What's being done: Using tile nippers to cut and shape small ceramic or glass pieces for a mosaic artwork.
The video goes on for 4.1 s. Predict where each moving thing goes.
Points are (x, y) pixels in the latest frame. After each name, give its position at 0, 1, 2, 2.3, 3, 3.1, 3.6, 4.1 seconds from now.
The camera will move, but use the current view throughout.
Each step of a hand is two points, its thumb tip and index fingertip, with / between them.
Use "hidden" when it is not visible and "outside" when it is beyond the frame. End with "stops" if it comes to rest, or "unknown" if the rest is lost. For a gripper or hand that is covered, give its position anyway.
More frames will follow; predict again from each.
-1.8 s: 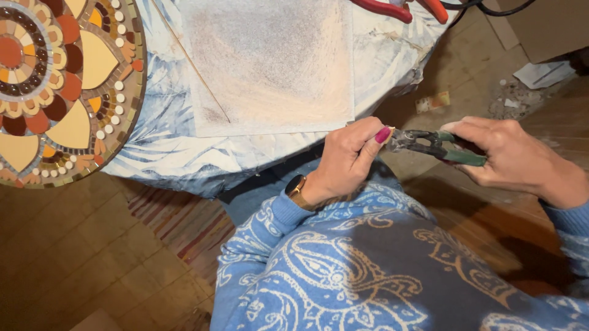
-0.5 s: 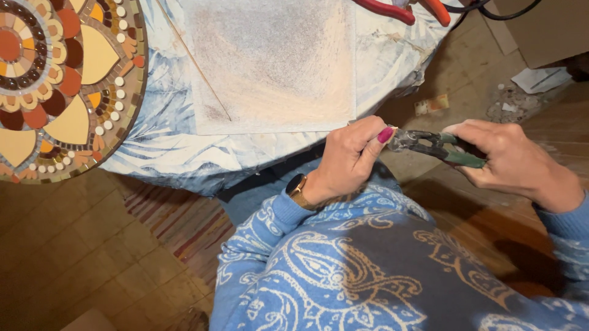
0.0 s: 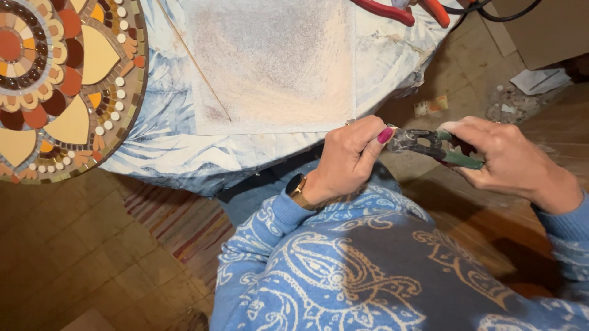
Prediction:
small orange tile piece: (393, 129) (394, 130) (392, 133) (391, 134) (392, 137) (393, 137) (388, 144) (386, 143)
left hand: (388, 134)/(383, 138) (388, 135)/(388, 136) (386, 138)/(385, 140) (385, 140)/(383, 141) (386, 143)/(380, 145) (385, 144)/(380, 145) (380, 146)/(376, 148) (380, 146)/(373, 149)

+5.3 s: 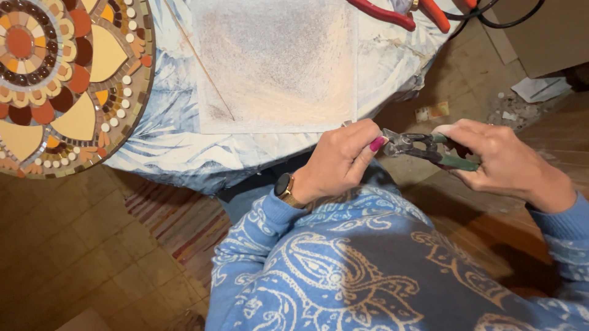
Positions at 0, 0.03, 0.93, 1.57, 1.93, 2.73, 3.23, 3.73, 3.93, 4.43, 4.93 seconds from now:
green-handled tile nippers: (428, 149) (428, 148) hidden hidden hidden (447, 144) (444, 145) (438, 145) (437, 147) stops
small orange tile piece: (385, 140) (385, 139) hidden hidden hidden (406, 135) (403, 133) (400, 131) (399, 132) (401, 133) (399, 143)

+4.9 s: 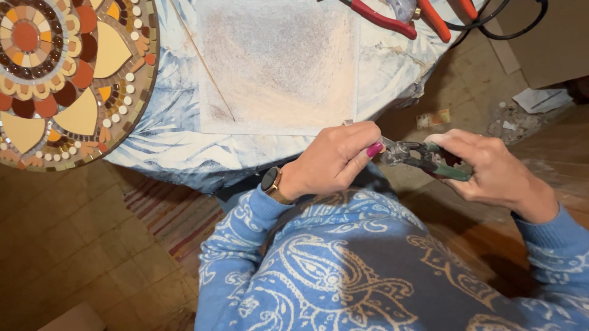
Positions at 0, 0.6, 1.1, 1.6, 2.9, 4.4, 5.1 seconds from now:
right hand: (443, 173)/(426, 140) (450, 173)/(430, 145) (440, 171)/(427, 145) (436, 170)/(421, 139) (431, 165)/(416, 137) (437, 162)/(420, 135) (439, 160)/(425, 133)

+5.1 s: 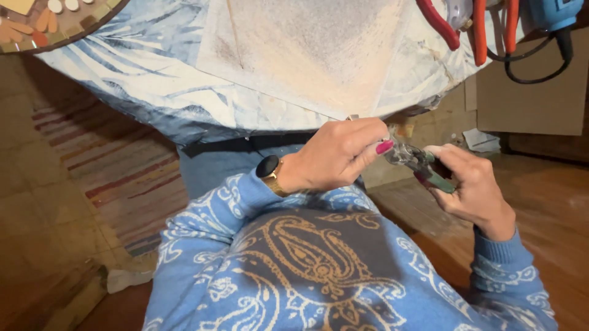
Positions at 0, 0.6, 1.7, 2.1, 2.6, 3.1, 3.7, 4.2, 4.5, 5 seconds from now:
right hand: (426, 178)/(425, 150) (429, 178)/(426, 149) (436, 185)/(430, 153) (437, 186)/(429, 151) (436, 183)/(431, 156) (439, 189)/(431, 153) (438, 191)/(428, 158) stops

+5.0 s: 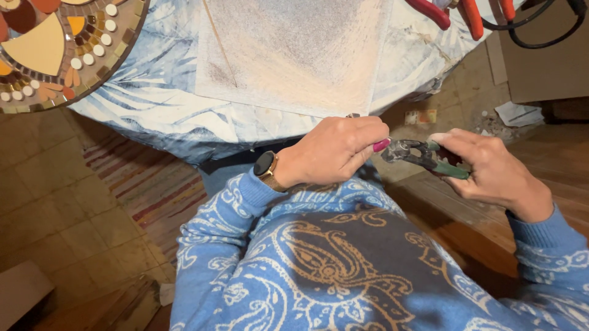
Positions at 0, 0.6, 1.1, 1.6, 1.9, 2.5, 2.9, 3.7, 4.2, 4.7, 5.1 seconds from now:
green-handled tile nippers: (425, 155) (424, 153) (424, 147) outside outside stops
small orange tile piece: (388, 143) (387, 139) (385, 140) (301, 116) (247, 97) (195, 81) (194, 68) (192, 47) (194, 46) (204, 45) (282, 90)
left hand: (372, 149)/(380, 142) (381, 145)/(382, 143) (378, 144)/(379, 142) (298, 124)/(301, 123) (245, 111)/(249, 108) (197, 94)/(192, 89) (194, 113)/(196, 104) (201, 115)/(213, 109) (197, 114)/(212, 108) (202, 110)/(203, 103) (237, 103)/(233, 91)
right hand: (448, 173)/(430, 138) (445, 170)/(431, 138) (439, 160)/(429, 133) (418, 32)/outside (335, 49)/(318, 12) (220, 86)/(171, 62) (210, 59)/(176, 30) (213, 60)/(176, 35) (215, 58)/(179, 31) (217, 55)/(189, 26) (292, 88)/(303, 61)

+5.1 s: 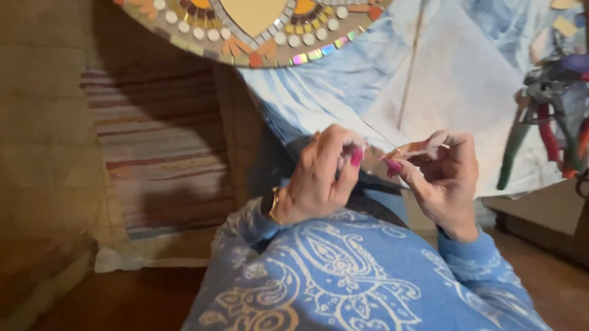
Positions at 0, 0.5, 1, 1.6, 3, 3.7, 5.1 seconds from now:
green-handled tile nippers: (538, 120) (538, 120) (502, 124) (510, 220) (468, 236) (467, 236) (519, 114)
small orange tile piece: (387, 156) (408, 212) hidden hidden (466, 229) (466, 229) (405, 144)
left hand: (356, 155)/(359, 143) (406, 223)/(417, 205) (436, 186)/(429, 187) (460, 188)/(436, 193) (456, 226)/(454, 222) (454, 228)/(454, 222) (393, 151)/(406, 151)
right hand: (397, 160)/(423, 145) (397, 211)/(428, 212) (458, 146)/(543, 124) (492, 246)/(501, 207) (475, 264)/(480, 222) (478, 262)/(481, 227) (471, 141)/(484, 123)

